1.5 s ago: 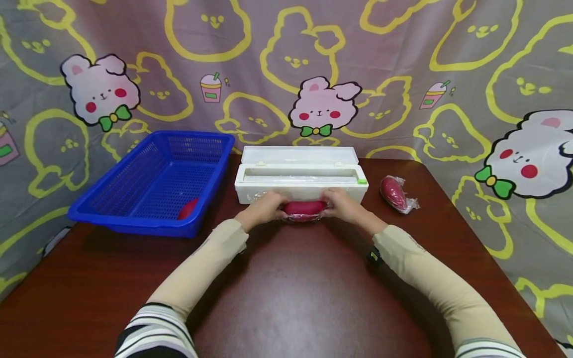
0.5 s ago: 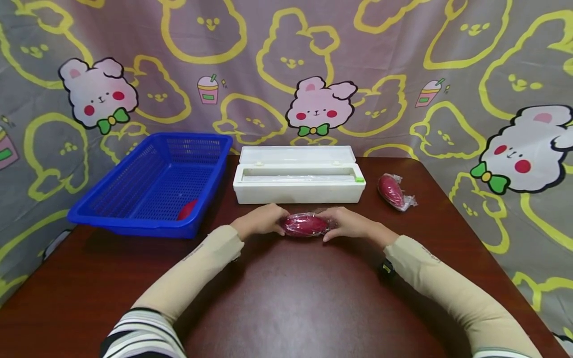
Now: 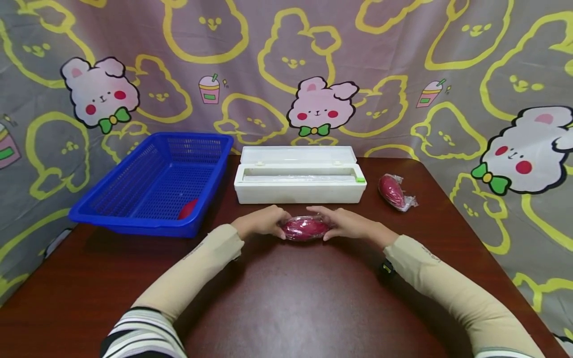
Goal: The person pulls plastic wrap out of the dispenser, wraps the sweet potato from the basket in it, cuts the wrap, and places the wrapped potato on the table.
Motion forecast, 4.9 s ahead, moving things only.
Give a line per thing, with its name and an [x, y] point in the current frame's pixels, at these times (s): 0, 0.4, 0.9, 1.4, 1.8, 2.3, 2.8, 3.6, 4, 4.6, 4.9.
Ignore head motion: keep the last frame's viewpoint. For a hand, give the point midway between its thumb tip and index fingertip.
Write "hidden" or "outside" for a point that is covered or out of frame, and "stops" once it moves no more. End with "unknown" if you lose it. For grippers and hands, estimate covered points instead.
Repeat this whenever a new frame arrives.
plastic-wrapped red sweet potato: [305, 229] [305, 230] [306, 225] [307, 224] [307, 224] [307, 224] [307, 221] [306, 226] [308, 223] [309, 216] [312, 222]
left hand: [290, 232] [293, 230] [286, 224] [289, 223] [295, 224] [294, 226] [296, 221] [300, 228] [300, 224] [302, 215] [306, 220]

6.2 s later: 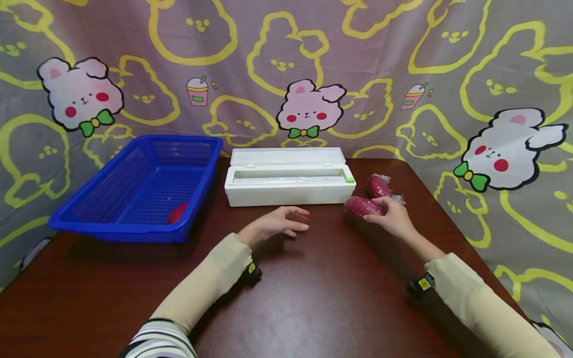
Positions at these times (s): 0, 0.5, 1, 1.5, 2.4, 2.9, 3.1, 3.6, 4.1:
left hand: [308, 222] [306, 226] [304, 228] [297, 224] [248, 182] [240, 178] [243, 181] [245, 184] [247, 179]
right hand: [369, 209] [365, 207] [363, 209] [360, 205] [335, 180] [334, 183] [336, 185] [336, 181] [334, 177]

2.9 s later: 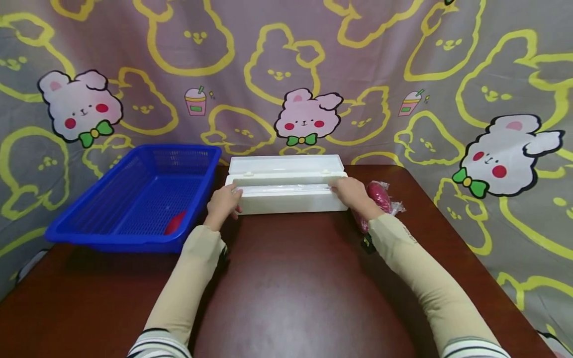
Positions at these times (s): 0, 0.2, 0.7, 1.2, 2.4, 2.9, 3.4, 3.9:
left hand: [238, 186] [241, 189] [243, 192] [245, 187] [248, 178] [249, 174] [249, 172] [249, 168]
right hand: [332, 189] [334, 191] [335, 188] [332, 183] [331, 175] [332, 171] [332, 169] [332, 165]

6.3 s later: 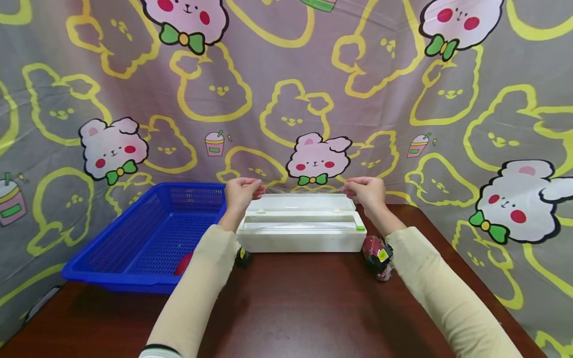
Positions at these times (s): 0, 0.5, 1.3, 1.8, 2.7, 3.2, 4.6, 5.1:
clear plastic wrap sheet: [304, 209] [302, 207] [303, 203] [303, 199] [303, 192] [303, 190] [307, 271] [303, 280]
left hand: [260, 181] [258, 175] [255, 164] [257, 159] [253, 146] [254, 142] [250, 287] [247, 306]
right hand: [347, 182] [349, 177] [350, 167] [350, 162] [354, 150] [356, 146] [375, 282] [361, 305]

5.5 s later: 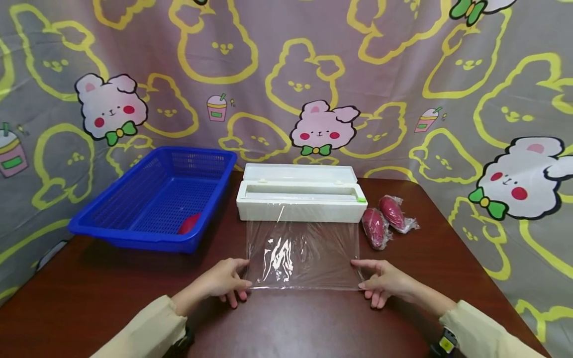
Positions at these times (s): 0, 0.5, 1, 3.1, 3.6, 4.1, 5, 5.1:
red sweet potato: [190, 225] [190, 225] [190, 225] [188, 206] [227, 170] [298, 208] [310, 250] [309, 250]
left hand: [250, 272] [249, 269] [231, 237] [184, 209] [221, 172] [288, 206] [304, 244] [303, 243]

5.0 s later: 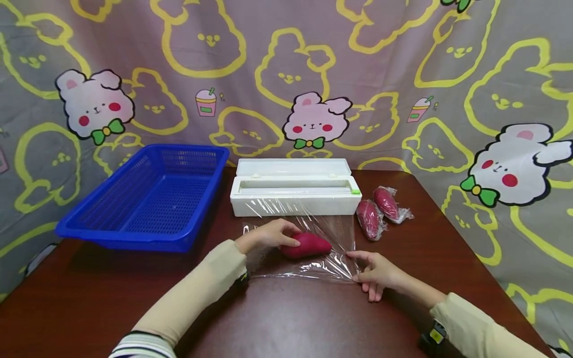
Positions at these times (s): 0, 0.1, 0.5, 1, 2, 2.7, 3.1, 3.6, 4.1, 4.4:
red sweet potato: [305, 245] [305, 244] [305, 246] [305, 246] [305, 246] [307, 240] [307, 233] [307, 231] [308, 228] [305, 219]
clear plastic wrap sheet: [300, 243] [300, 242] [300, 243] [300, 243] [300, 234] [301, 227] [300, 225] [301, 222] [300, 219] [300, 215]
left hand: [300, 239] [299, 238] [266, 269] [245, 284] [250, 266] [258, 241] [263, 239] [267, 239] [264, 235] [264, 220]
right hand: [349, 267] [351, 267] [355, 280] [356, 281] [361, 268] [349, 245] [342, 242] [338, 237] [340, 232] [336, 215]

